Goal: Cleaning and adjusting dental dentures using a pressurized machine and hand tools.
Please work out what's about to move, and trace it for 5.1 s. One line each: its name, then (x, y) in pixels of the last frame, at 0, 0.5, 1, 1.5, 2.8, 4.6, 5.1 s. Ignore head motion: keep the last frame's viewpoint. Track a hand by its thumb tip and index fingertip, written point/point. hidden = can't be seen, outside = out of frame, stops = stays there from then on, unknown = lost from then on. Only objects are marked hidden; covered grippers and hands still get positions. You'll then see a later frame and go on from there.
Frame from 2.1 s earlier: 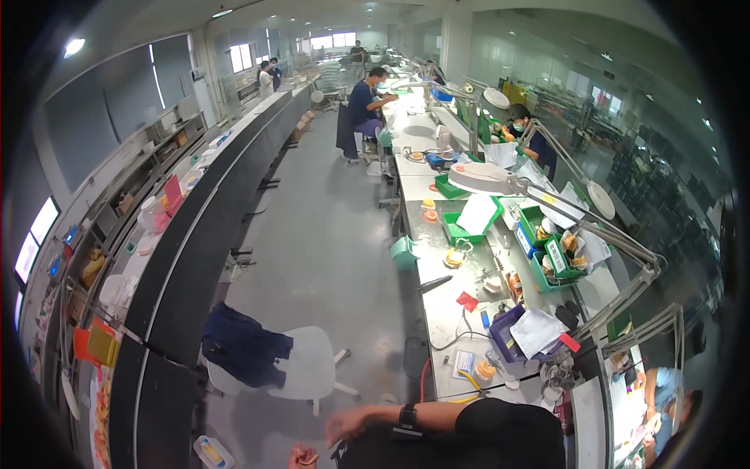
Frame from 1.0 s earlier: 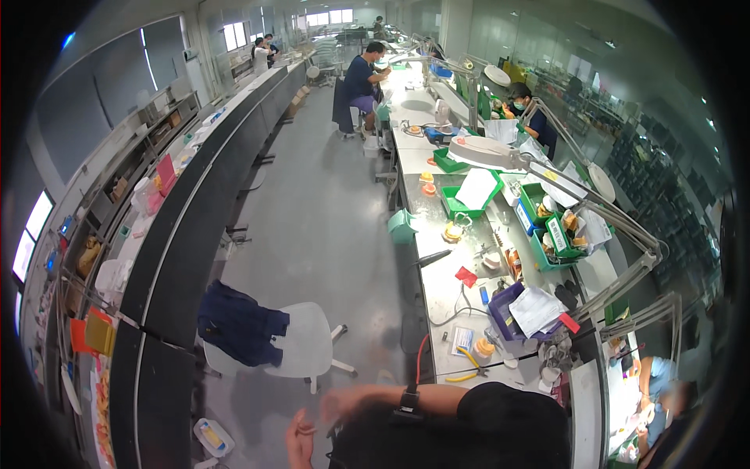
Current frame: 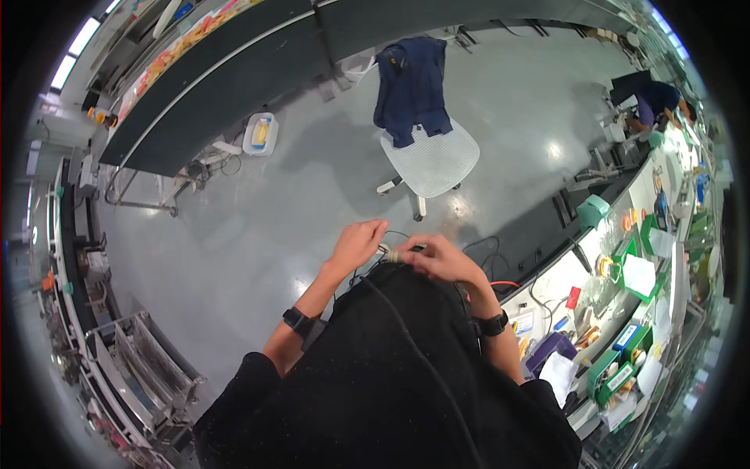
left hand: (384, 226)/(384, 224) (380, 243)/(387, 234) (374, 214)/(384, 213) (371, 205)/(378, 209) (369, 212)/(379, 225) (397, 272)/(392, 284) (391, 278)/(391, 289)
right hand: (403, 258)/(397, 255) (408, 259)/(401, 258) (410, 256)/(406, 248) (406, 247)/(403, 244) (412, 242)/(410, 244) (380, 229)/(389, 232) (390, 246)/(382, 252)

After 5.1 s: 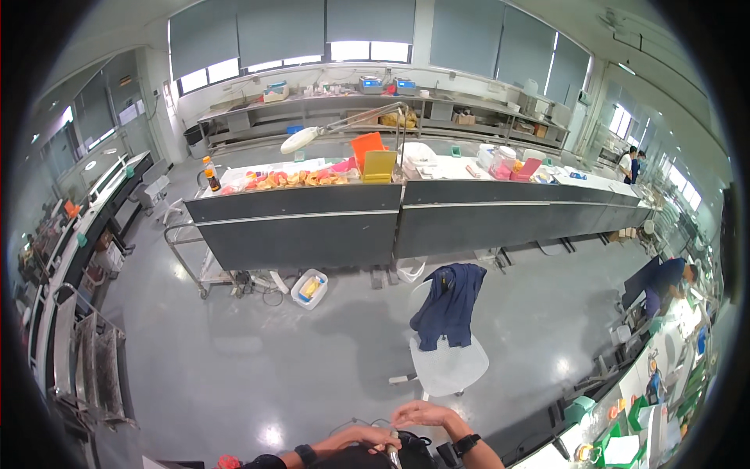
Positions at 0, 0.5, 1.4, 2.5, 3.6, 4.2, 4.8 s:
left hand: (392, 440)/(388, 448) (384, 422)/(388, 435) (416, 401)/(402, 410) outside (495, 337)/(489, 340) (500, 313)/(498, 317) (515, 260)/(512, 263)
right hand: (404, 416)/(394, 419) (391, 424)/(387, 416) (433, 424)/(426, 424) outside (575, 395)/(573, 394) (579, 296)/(577, 297) (570, 262)/(569, 265)

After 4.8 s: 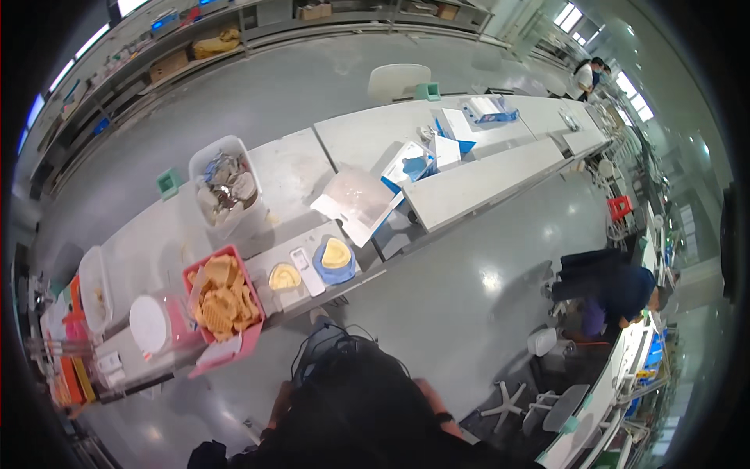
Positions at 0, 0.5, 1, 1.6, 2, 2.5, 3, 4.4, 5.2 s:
metal dental articulator with white plaster: (427, 135) (427, 135) (428, 141) (432, 159) (483, 467) outside outside outside outside
left hand: (300, 381)/(299, 381) (303, 367)/(302, 368) (315, 399)/(312, 402) (389, 381)/(386, 379) (487, 455)/outside outside outside outside outside
right hand: (408, 390)/(407, 390) (454, 140)/(454, 142) (416, 147)/(413, 140) (432, 147)/(417, 150) (460, 443)/(441, 458) outside outside outside outside

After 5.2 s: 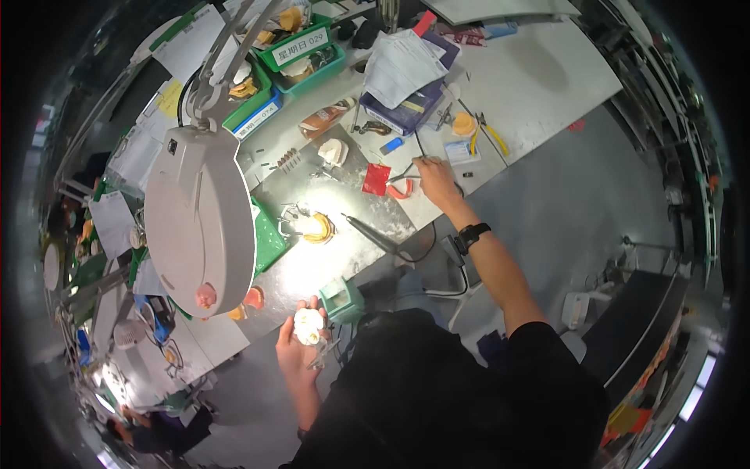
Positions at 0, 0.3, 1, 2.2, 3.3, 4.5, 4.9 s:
metal dental articulator with white plaster: (311, 329) (326, 319) (335, 305) (305, 309) (315, 304) (317, 299) (330, 296)
steel pliers: (405, 175) (397, 172) (431, 145) (367, 333) (371, 314) (543, 144) (468, 201)
left hand: (290, 319)/(301, 302) (301, 312)/(309, 292) (293, 297)/(319, 265) (290, 338)/(265, 292) (288, 329)/(286, 292) (298, 278)/(304, 264) (291, 286)/(317, 265)
right hand: (427, 175)/(417, 159) (414, 173)/(414, 166) (415, 148)/(417, 147) (368, 299)/(353, 340) (365, 293)/(377, 326) (539, 157)/(543, 172) (463, 174)/(461, 190)

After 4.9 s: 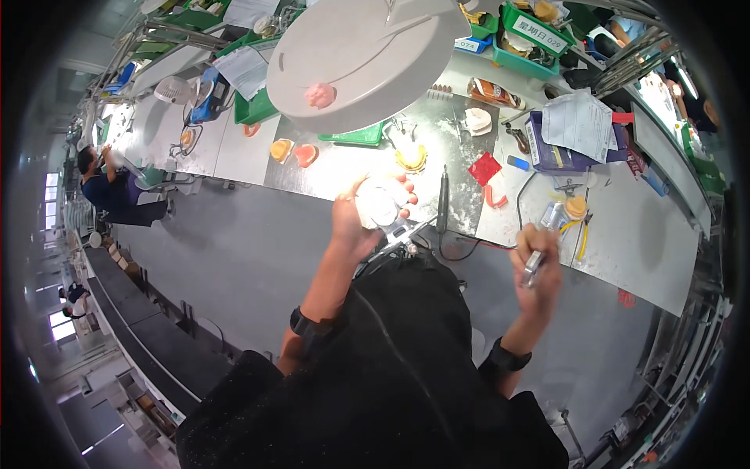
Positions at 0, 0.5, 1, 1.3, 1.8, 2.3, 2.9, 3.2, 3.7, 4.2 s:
metal dental articulator with white plaster: (382, 208) (326, 227) (314, 219) (325, 216) (298, 212) (252, 194) (225, 198) (222, 209) (212, 213) (246, 187)
yellow dental cast: (281, 149) (281, 149) (281, 149) (281, 149) (277, 153) (270, 204) (244, 214) (230, 220) (215, 220) (256, 202)
steel pliers: (539, 252) (512, 194) hidden hidden hidden hidden hidden hidden hidden hidden
left hand: (363, 170)/(397, 177) (319, 211)/(331, 203) (315, 206)/(329, 200) (336, 207)/(339, 188) (281, 156)/(272, 147) (264, 221)/(261, 181) (261, 250)/(251, 192) (244, 259)/(232, 203) (240, 258)/(220, 211) (258, 212)/(273, 170)
right hand: (554, 231)/(544, 239) (510, 204)/(501, 217) (464, 193)/(457, 194) (374, 200)/(342, 204) (347, 206)/(323, 198) (297, 193)/(295, 175) (235, 228)/(289, 182) (211, 244)/(263, 185) (199, 250)/(243, 187) (289, 204)/(306, 178)

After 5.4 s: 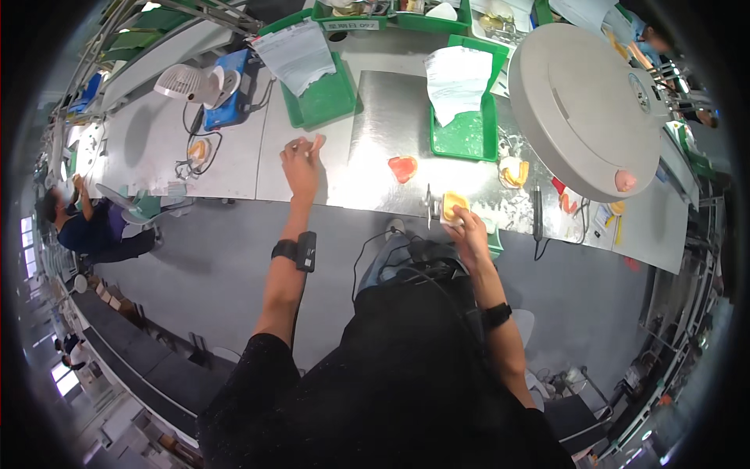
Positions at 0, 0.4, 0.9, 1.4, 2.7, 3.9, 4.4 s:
metal dental articulator with white plaster: (446, 208) (443, 182) stops
yellow dental cast: (455, 206) (449, 181) stops
pink upper denture with full palate: (403, 168) (403, 168) (403, 168) (385, 148) (491, 265) (514, 305) (498, 316)
pink U-shaped lower denture: (312, 144) (364, 156) (394, 139) (426, 120) stops
left hand: (316, 151)/(310, 142) (372, 165)/(360, 164) (403, 174)/(401, 157) (383, 158)/(382, 144) (461, 308)/(437, 216) (483, 337)/(477, 269) (473, 345)/(470, 288)
right hand: (456, 210)/(453, 208) (458, 193)/(461, 188) (476, 233)/(475, 228) (460, 230)/(459, 225) (499, 298)/(518, 250) (512, 337)/(531, 313) (498, 334)/(513, 305)

